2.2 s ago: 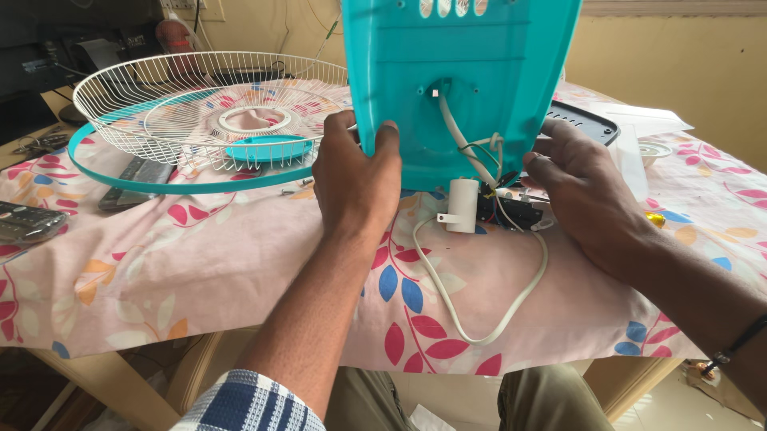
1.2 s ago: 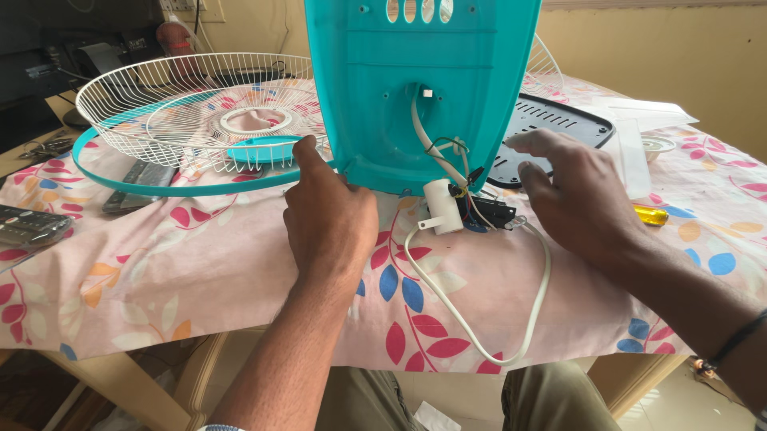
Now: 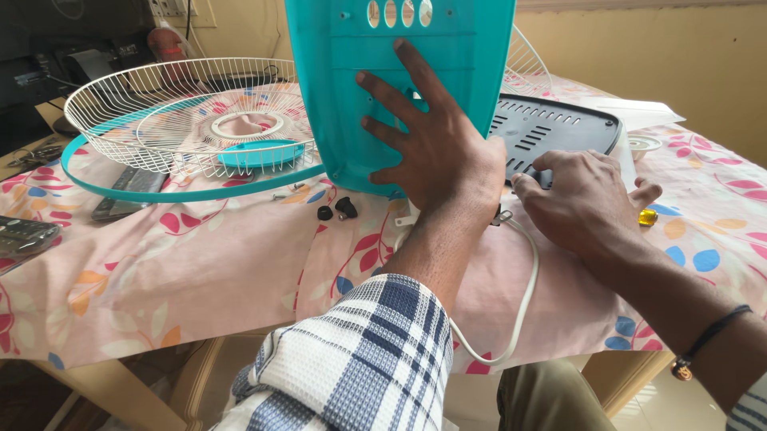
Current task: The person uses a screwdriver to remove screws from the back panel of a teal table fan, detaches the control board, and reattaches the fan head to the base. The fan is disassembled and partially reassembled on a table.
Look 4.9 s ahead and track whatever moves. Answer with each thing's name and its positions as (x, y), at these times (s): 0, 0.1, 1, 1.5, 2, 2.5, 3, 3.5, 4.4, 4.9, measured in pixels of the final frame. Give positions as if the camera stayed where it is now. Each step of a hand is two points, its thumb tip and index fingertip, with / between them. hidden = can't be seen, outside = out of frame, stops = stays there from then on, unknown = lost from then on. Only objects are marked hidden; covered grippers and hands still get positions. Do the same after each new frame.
teal table fan: (395, 90) (394, 90) (363, 89) (350, 88) (352, 85) (356, 88) (344, 86) (342, 82) (331, 85) (352, 96)
black vented base plate: (545, 138) (546, 135) (539, 139) (590, 134) (623, 129) (619, 137) stops
left hand: (473, 135)/(393, 39) (472, 142)/(397, 38) (449, 127)/(362, 31) (454, 123)/(369, 34) (449, 129)/(371, 43) (452, 128)/(367, 40) (434, 132)/(350, 44) (422, 124)/(331, 22) (408, 126)/(314, 30) (378, 124)/(297, 34)
right hand: (518, 182)/(538, 169) (512, 180)/(539, 165) (524, 166)/(536, 172) (602, 158)/(628, 163) (604, 183)/(627, 142) (581, 191)/(588, 164) (577, 203)/(566, 180) (569, 180)/(591, 150) (526, 71)/(523, 76) (559, 4)/(545, 17)

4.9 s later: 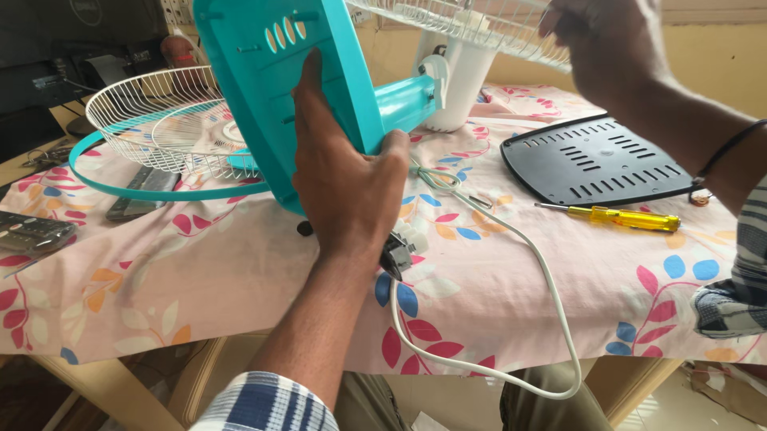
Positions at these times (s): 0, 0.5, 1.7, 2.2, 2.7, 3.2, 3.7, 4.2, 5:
teal table fan: (360, 105) (360, 109) (366, 108) (375, 100) (369, 110) (353, 100) (354, 101) (353, 103) (362, 100)
white wing knob: (437, 87) (437, 87) (437, 87) (437, 87) (437, 87) (437, 87) (437, 87) (437, 87) (422, 62)
left hand: (386, 134)/(309, 46) (311, 112)/(250, 33) (176, 34)/(202, 101) (390, 112)/(382, 118) (400, 144)/(390, 79) (389, 137)/(370, 95) (399, 141)/(372, 93) (402, 145)/(371, 90) (398, 142)/(379, 84)
right hand: (563, 20)/(549, 32) (548, 23)/(539, 19) (555, 115)/(587, 31) (546, 113)/(582, 75) (550, 99)/(580, 77) (578, 18)/outside outside (562, 3)/outside (411, 70)/(416, 82)

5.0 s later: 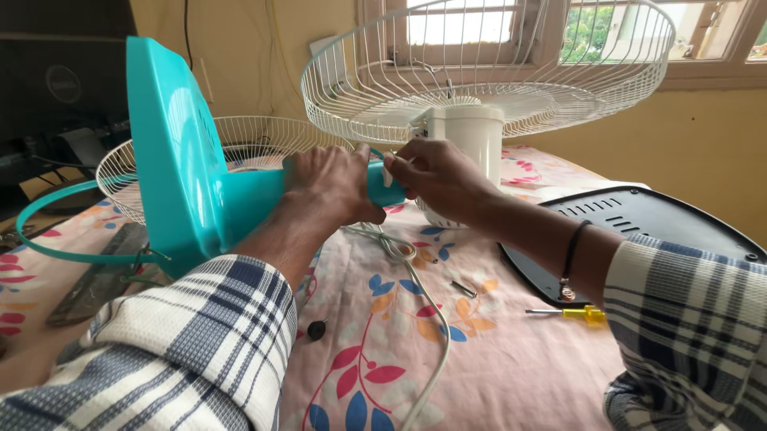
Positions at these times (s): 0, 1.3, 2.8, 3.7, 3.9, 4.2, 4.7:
right hand: (385, 162)/(392, 169) (371, 166)/(399, 168) (368, 173)/(406, 189) (378, 176)/(408, 180) (386, 178)/(409, 172) (392, 188)/(391, 168) (408, 169)/(419, 164)

